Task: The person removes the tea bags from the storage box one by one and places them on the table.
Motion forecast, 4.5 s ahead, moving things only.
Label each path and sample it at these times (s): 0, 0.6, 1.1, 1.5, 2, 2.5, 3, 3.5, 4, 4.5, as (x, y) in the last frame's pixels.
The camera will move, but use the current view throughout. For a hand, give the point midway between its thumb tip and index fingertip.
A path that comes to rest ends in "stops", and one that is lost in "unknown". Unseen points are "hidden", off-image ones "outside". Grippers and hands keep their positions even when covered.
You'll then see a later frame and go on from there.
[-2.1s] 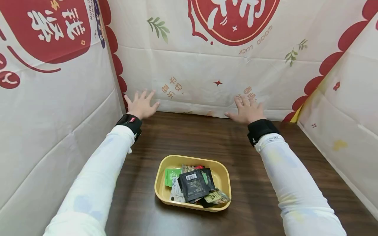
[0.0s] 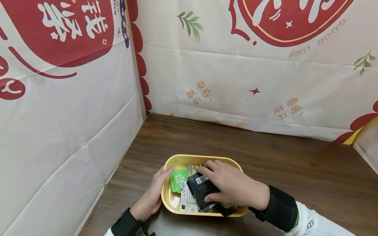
yellow plastic storage box: (206, 186) (205, 186) (206, 188) (202, 187) (201, 183) (201, 182) stops
black tea bag with barcode: (203, 190) (206, 190) (191, 137) (190, 145) stops
dark tea bag with orange label: hidden (192, 192) (192, 192) (192, 192) (192, 192) (192, 188) (195, 190) (195, 190) (217, 135) (215, 143)
left hand: (181, 165) (180, 166) (181, 169) (177, 167) (177, 165) (176, 165) stops
right hand: (206, 184) (208, 186) (196, 133) (196, 129) (193, 150) (194, 172) (200, 185) (201, 183) (226, 129) (223, 137)

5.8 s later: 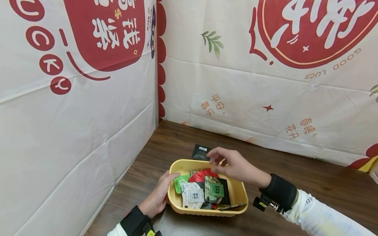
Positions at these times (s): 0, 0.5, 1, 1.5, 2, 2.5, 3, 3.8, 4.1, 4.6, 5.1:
yellow plastic storage box: (208, 188) (208, 188) (207, 188) (209, 192) (213, 196) (212, 195) (212, 196) (212, 194) stops
green floral tea bag: (216, 189) (215, 191) (224, 176) (250, 156) (245, 163) stops
white patterned tea bag with black edge: (194, 195) (194, 195) (194, 195) (194, 195) (194, 195) (194, 195) (204, 199) (218, 186) (249, 155) (272, 169) (270, 174)
left hand: (185, 171) (184, 171) (184, 172) (186, 174) (189, 177) (190, 176) (190, 177) (189, 175) (188, 175) (189, 173) (189, 173)
right hand: (215, 166) (214, 191) (224, 173) (255, 149) (253, 155) (233, 158) (196, 195) (217, 185) (254, 151) (278, 164) (280, 170)

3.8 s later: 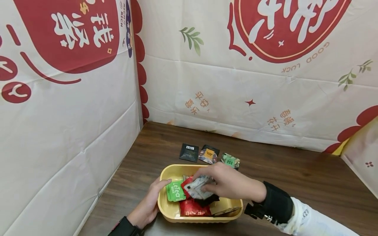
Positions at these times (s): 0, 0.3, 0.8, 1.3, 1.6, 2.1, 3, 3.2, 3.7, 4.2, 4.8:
white patterned tea bag with black edge: (200, 189) (231, 153) (256, 163) (254, 169) (258, 170) stops
red foil tea bag: (187, 187) (187, 187) (187, 187) (187, 187) (187, 187) (187, 187) (187, 188) (188, 191) (200, 177) (256, 158) (295, 174)
right hand: (204, 184) (238, 147) (262, 157) (264, 162) (259, 152) (231, 145) (192, 191) (193, 192) (205, 177) (256, 151) (302, 166)

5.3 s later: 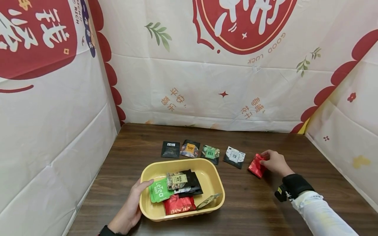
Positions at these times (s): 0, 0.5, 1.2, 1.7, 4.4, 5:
black tea bag with yellow label and barcode: (209, 201) (209, 201) (209, 201) (205, 208) (280, 175) (280, 175)
black floral tea bag with pale yellow label: (179, 180) (179, 180) (179, 180) (179, 180) (176, 183) (172, 194)
right hand: (268, 159) (259, 149) (206, 184) (213, 213) (184, 184) (182, 198)

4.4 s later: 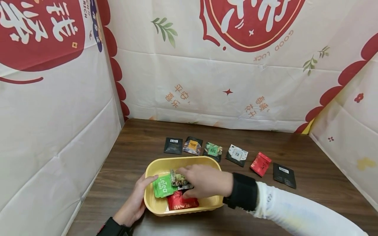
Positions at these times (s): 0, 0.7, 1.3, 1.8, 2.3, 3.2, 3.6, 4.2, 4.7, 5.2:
yellow plastic storage box: (184, 186) (183, 186) (191, 193) (197, 204) (198, 204) (193, 195) (190, 195) (190, 195) (191, 197) (198, 205)
black floral tea bag with pale yellow label: (179, 179) (175, 189) (183, 189) (192, 140) (172, 161) (167, 158) stops
bright green LeTea packet: (164, 186) (164, 186) (164, 186) (164, 186) (164, 186) (164, 186) (165, 195) (159, 197) (170, 166) (205, 153)
left hand: (164, 171) (163, 171) (169, 175) (173, 183) (176, 185) (168, 177) (167, 177) (165, 176) (167, 178) (176, 186)
right hand: (187, 180) (185, 194) (191, 184) (195, 134) (182, 155) (176, 154) (173, 201) (176, 198) (182, 168) (209, 144)

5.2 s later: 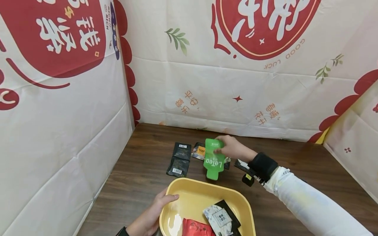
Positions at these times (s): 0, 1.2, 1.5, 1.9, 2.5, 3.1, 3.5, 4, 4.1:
yellow plastic storage box: (207, 210) (198, 194) (196, 193) (198, 195) stops
bright green LeTea packet: (214, 158) (200, 161) stops
white patterned tea bag with black back: (220, 219) (204, 193) (200, 191) (210, 170) (236, 175) (236, 180) stops
black tea bag with floral front and yellow label: (231, 216) (231, 216) (231, 216) (231, 216) (231, 216) (231, 216) (231, 216) (203, 204) (201, 205)
left hand: (185, 190) (174, 178) stops
right hand: (218, 149) (206, 187) (207, 197) (219, 172) (240, 168) (236, 165) (231, 155) (208, 198) (207, 204)

